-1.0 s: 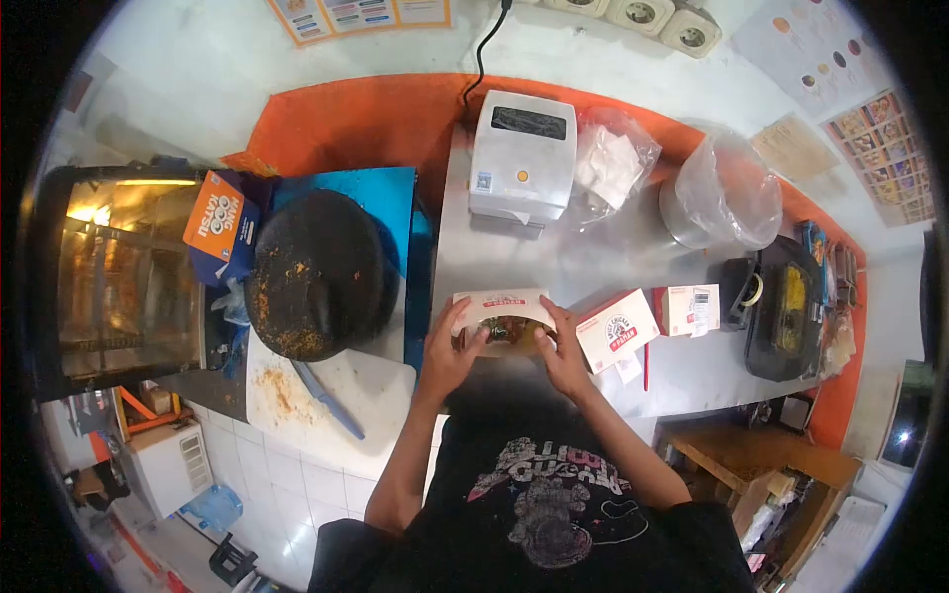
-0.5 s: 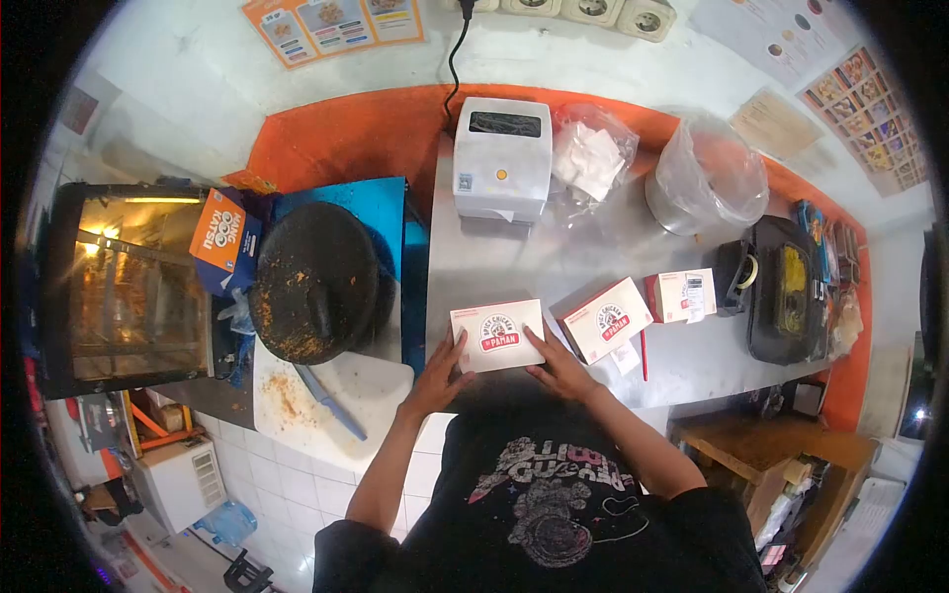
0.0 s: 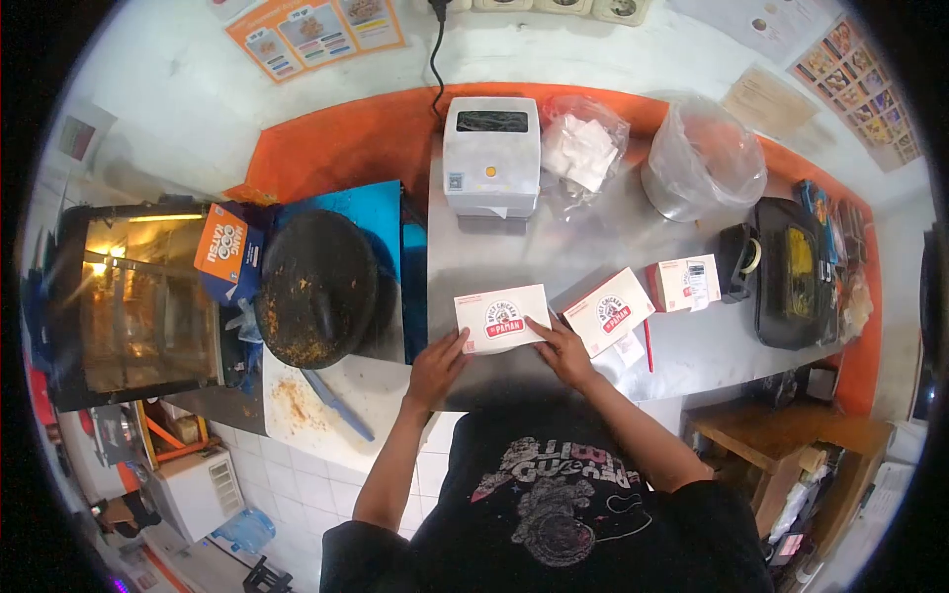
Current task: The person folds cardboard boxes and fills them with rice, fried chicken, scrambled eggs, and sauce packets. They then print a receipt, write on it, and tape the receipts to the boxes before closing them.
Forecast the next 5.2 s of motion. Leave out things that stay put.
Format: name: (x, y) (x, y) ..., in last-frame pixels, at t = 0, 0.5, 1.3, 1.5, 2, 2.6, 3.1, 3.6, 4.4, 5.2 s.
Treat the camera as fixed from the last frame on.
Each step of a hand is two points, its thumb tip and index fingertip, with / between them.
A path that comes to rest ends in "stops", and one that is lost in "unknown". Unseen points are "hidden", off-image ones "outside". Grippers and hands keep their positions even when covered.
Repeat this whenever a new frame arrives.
white and red cardboard food box: (501, 319) (503, 317) (535, 374) (579, 394) (630, 408) (680, 337) (638, 365) (586, 335) (628, 302) (621, 302)
left hand: (467, 353)/(467, 328) (474, 346)/(475, 325) (547, 401)/(523, 373) (592, 418)/(567, 394) (641, 426)/(619, 413) (686, 365)/(666, 339) (643, 391)/(618, 353) (600, 369)/(566, 330) (635, 336)/(625, 293) (610, 344)/(566, 282)
right hand: (535, 343)/(528, 314) (538, 345)/(527, 317) (749, 297)/(751, 291) (748, 278)/(740, 281) (745, 301)/(744, 303) (739, 371)/(732, 369) (657, 380)/(668, 380) (636, 347)/(639, 347) (627, 342)/(625, 344) (687, 305)/(672, 250)

